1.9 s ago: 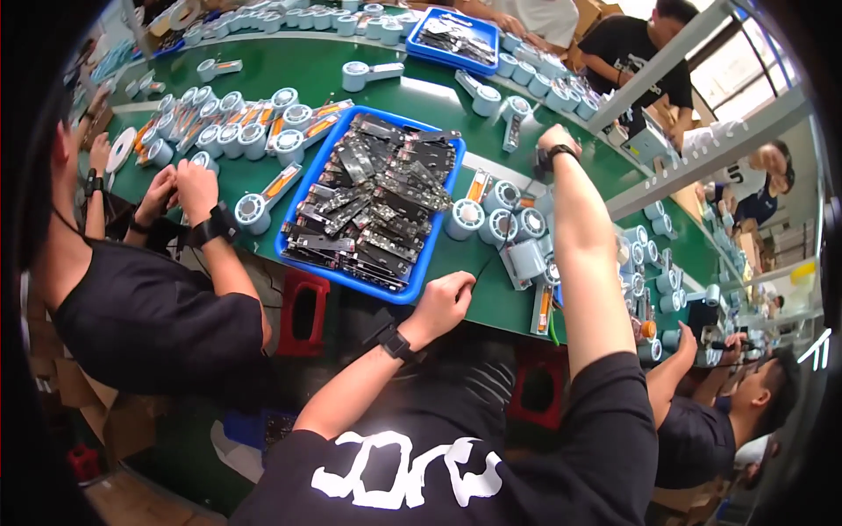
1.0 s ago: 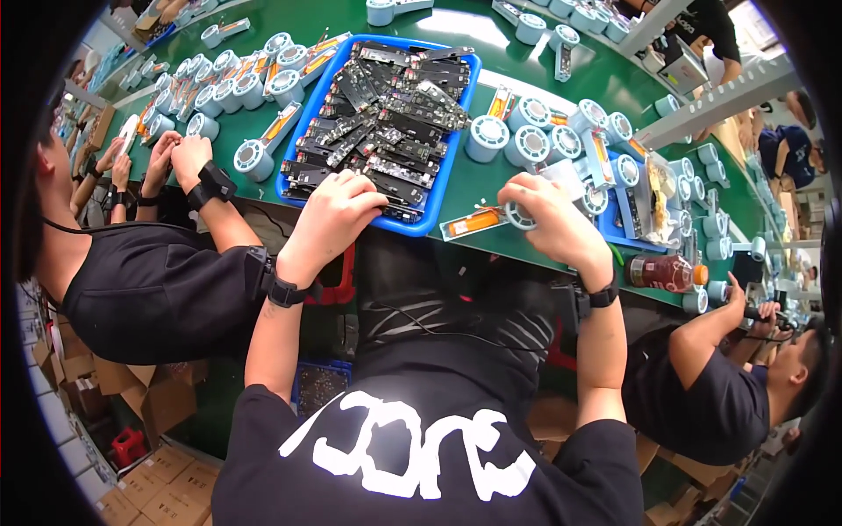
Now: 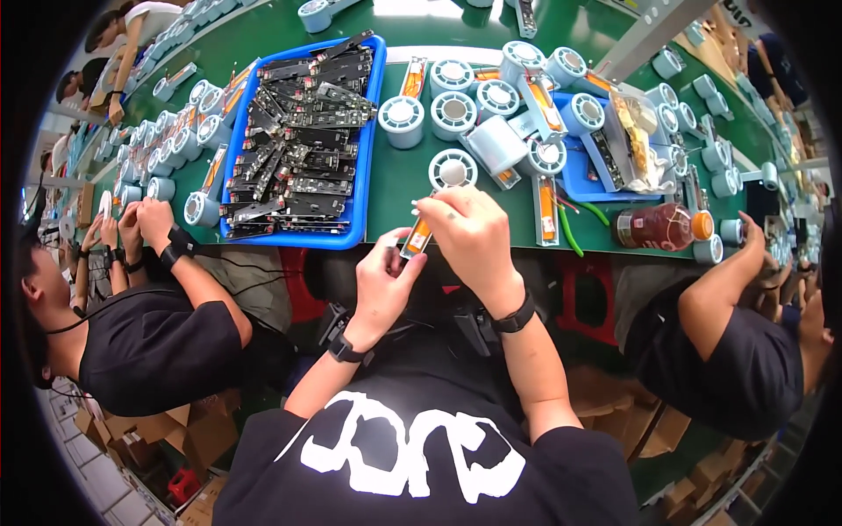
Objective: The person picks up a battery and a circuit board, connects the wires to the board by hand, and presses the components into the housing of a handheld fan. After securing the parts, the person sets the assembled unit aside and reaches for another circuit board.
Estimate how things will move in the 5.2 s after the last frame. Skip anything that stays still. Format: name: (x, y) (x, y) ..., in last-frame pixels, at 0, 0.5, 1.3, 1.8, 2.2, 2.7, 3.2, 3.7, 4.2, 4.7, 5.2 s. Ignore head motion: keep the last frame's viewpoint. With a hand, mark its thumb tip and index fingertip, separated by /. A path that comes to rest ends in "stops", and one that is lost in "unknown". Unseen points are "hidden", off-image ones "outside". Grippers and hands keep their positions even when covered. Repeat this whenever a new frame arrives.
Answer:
narrow black circuit board: (396, 258) (405, 234) (385, 226) (400, 203) (408, 210) (415, 210) (422, 210) (431, 210) (464, 222) (482, 199) (489, 211)
left hand: (418, 262)/(400, 231) (429, 219)/(417, 196) (418, 217)/(415, 200) (395, 199)/(410, 180) (404, 211)/(419, 192) (408, 217)/(420, 196) (408, 221)/(422, 200) (419, 213)/(422, 184) (412, 222)/(416, 197) (428, 198)/(430, 188) (437, 238)/(443, 219)
right hand: (428, 211)/(429, 197) (453, 212)/(454, 205) (443, 194)/(443, 178) (424, 201)/(423, 190) (421, 204)/(425, 197) (424, 207)/(425, 202) (424, 210)/(429, 204) (442, 231)/(444, 200) (461, 214)/(471, 183) (479, 201)/(476, 175) (485, 199)/(483, 173)

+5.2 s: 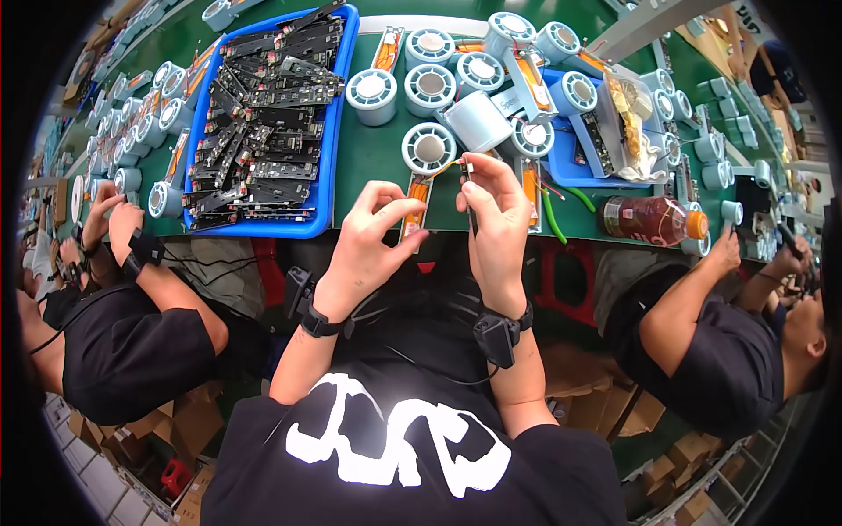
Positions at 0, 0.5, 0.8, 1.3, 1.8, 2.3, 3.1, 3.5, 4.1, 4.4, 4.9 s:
narrow black circuit board: (470, 197) (467, 198) (464, 204) (458, 200) (455, 204) (457, 203) (453, 205) (452, 201) (448, 200) stops
left hand: (412, 223)/(420, 204) (384, 196)/(379, 179) (425, 187)/(424, 170) (433, 189)/(430, 183) (435, 191)/(432, 187) (433, 188)/(433, 184) (436, 185)/(429, 189) stops
right hand: (466, 184)/(464, 156) (462, 184)/(459, 155) (460, 193)/(457, 163) (451, 211)/(457, 177) (448, 219)/(454, 186) (451, 218)/(457, 185) (447, 216)/(451, 192) (446, 215)/(451, 191) (447, 213)/(445, 189) stops

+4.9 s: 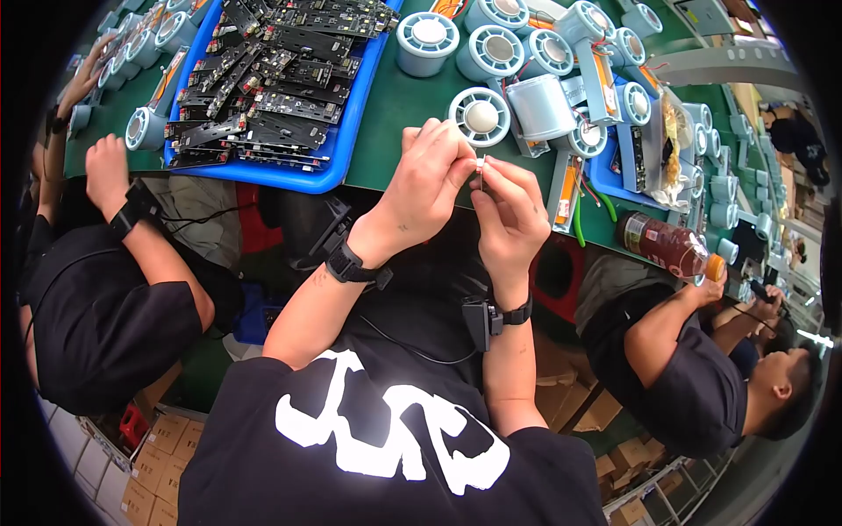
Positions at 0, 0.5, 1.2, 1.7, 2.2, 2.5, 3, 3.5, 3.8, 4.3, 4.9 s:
narrow black circuit board: (480, 178) (481, 172) (486, 181) (486, 180) (485, 184) (476, 180) (483, 195) (486, 188) (469, 151) (488, 148) (497, 174)
left hand: (475, 159)/(464, 165) (466, 156)/(458, 153) (475, 165)/(464, 164) (472, 166)/(462, 166) (475, 174)/(460, 168) (473, 175)/(458, 169) (477, 199)/(461, 178) (478, 193)/(462, 167) (454, 151)/(434, 132) (452, 154)/(459, 140) (474, 158)/(476, 150)
right hand: (479, 189)/(482, 164) (476, 186)/(482, 155) (476, 194)/(486, 169) (473, 195)/(479, 173) (468, 199)/(480, 175) (463, 196)/(475, 172) (456, 207)/(474, 192) (460, 210)/(478, 191) (453, 175)/(469, 141) (482, 163)/(496, 124) (484, 182)/(505, 151)

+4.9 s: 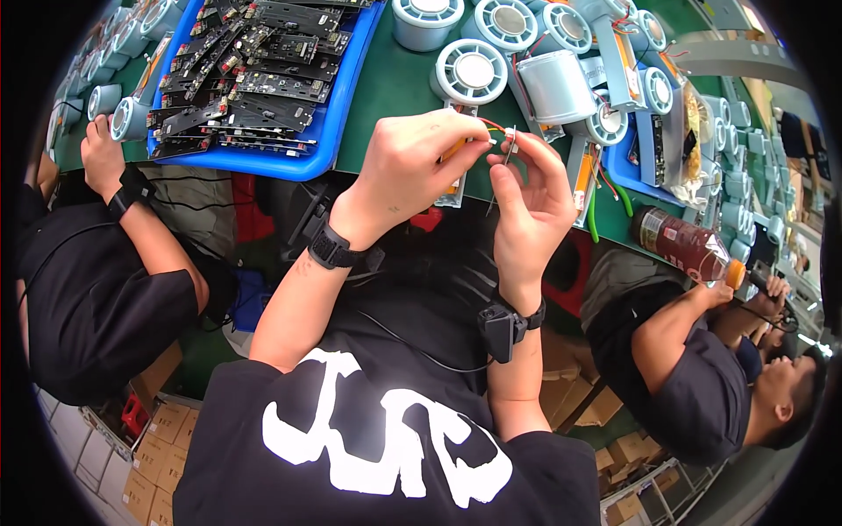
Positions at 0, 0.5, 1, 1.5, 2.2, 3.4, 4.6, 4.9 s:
narrow black circuit board: (505, 160) (511, 163) (510, 157) (502, 155) (503, 158) (519, 181) (505, 177) (503, 175)
left hand: (479, 142)/(481, 132) (480, 150)/(485, 140) (481, 145)/(485, 135) (481, 146)/(481, 138) (480, 149)/(480, 141) (474, 160)/(481, 150) (474, 165)/(472, 143) (474, 162)/(470, 145)
right hand: (490, 169)/(514, 135) (496, 178)/(518, 145) (496, 173)/(514, 138) (494, 172)/(503, 138) (494, 173)/(502, 139) (507, 184)/(515, 148) (495, 194)/(504, 152) (500, 198)/(499, 150)

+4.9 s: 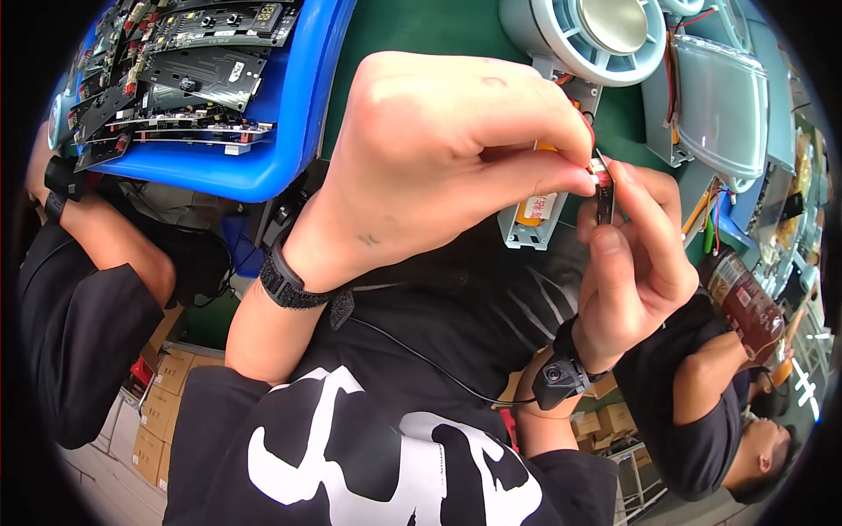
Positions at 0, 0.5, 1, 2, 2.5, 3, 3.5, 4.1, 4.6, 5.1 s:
narrow black circuit board: (604, 200) (593, 200) (620, 187) (624, 185) (605, 135) (586, 125) (580, 121) (572, 144) (564, 128) (572, 136)
left hand: (565, 169)/(569, 144) (556, 173)/(555, 149) (551, 168)/(564, 103) (552, 110)/(586, 69) (555, 96)/(568, 64) (553, 95)/(568, 71) (554, 90)/(551, 79) (530, 69)/(513, 51) (527, 66)/(533, 64) (521, 64)/(530, 62)
right hand: (589, 230)/(610, 160) (584, 231)/(589, 163) (591, 209)/(629, 143) (596, 172)/(610, 119) (589, 148)/(612, 99) (585, 136)/(602, 87) (569, 127)/(601, 91) (551, 124)/(587, 85) (552, 116)/(582, 87) (553, 110)/(597, 97)

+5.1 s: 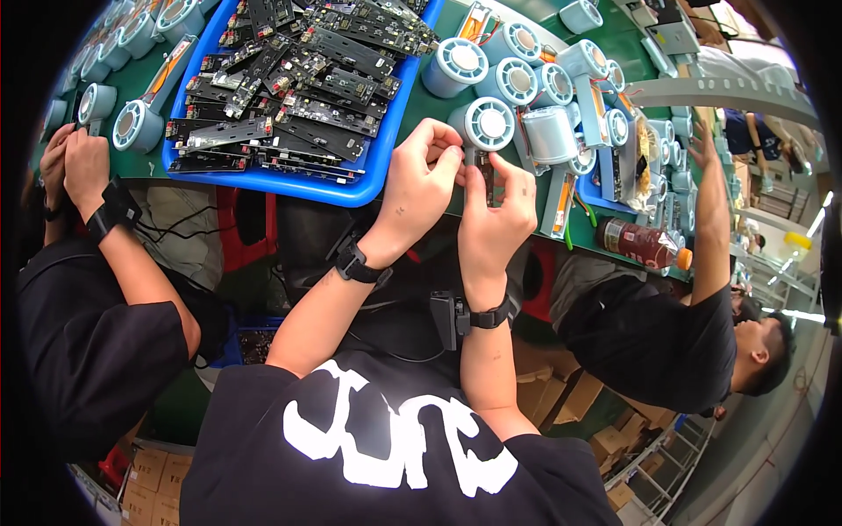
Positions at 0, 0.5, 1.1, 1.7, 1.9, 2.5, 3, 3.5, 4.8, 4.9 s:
light blue handheld fan housing with orange battery: (484, 143) (487, 145) (483, 145) (477, 145) (480, 143) (476, 142) (483, 151) (471, 158) (483, 159) (529, 133)
narrow black circuit board: (485, 178) (488, 183) (474, 188) (465, 186) (467, 185) (464, 184) (489, 185) (483, 203) (519, 173) (522, 170)
left hand: (458, 148)/(461, 147) (470, 153)/(461, 149) (475, 147)/(453, 142) (475, 149)/(449, 140) (476, 153)/(451, 137) (471, 159)/(449, 139) (450, 142)/(446, 142) (492, 182)/(482, 152) (507, 180)/(508, 147) (510, 173)/(509, 136)
right hand: (474, 168)/(494, 156) (478, 177)/(499, 155) (472, 209)/(488, 156) (463, 212)/(481, 156) (462, 214)/(479, 158) (457, 212)/(482, 158) (469, 191)/(492, 158) (462, 210)/(480, 163) (487, 194)/(498, 154) (528, 168)/(528, 133)

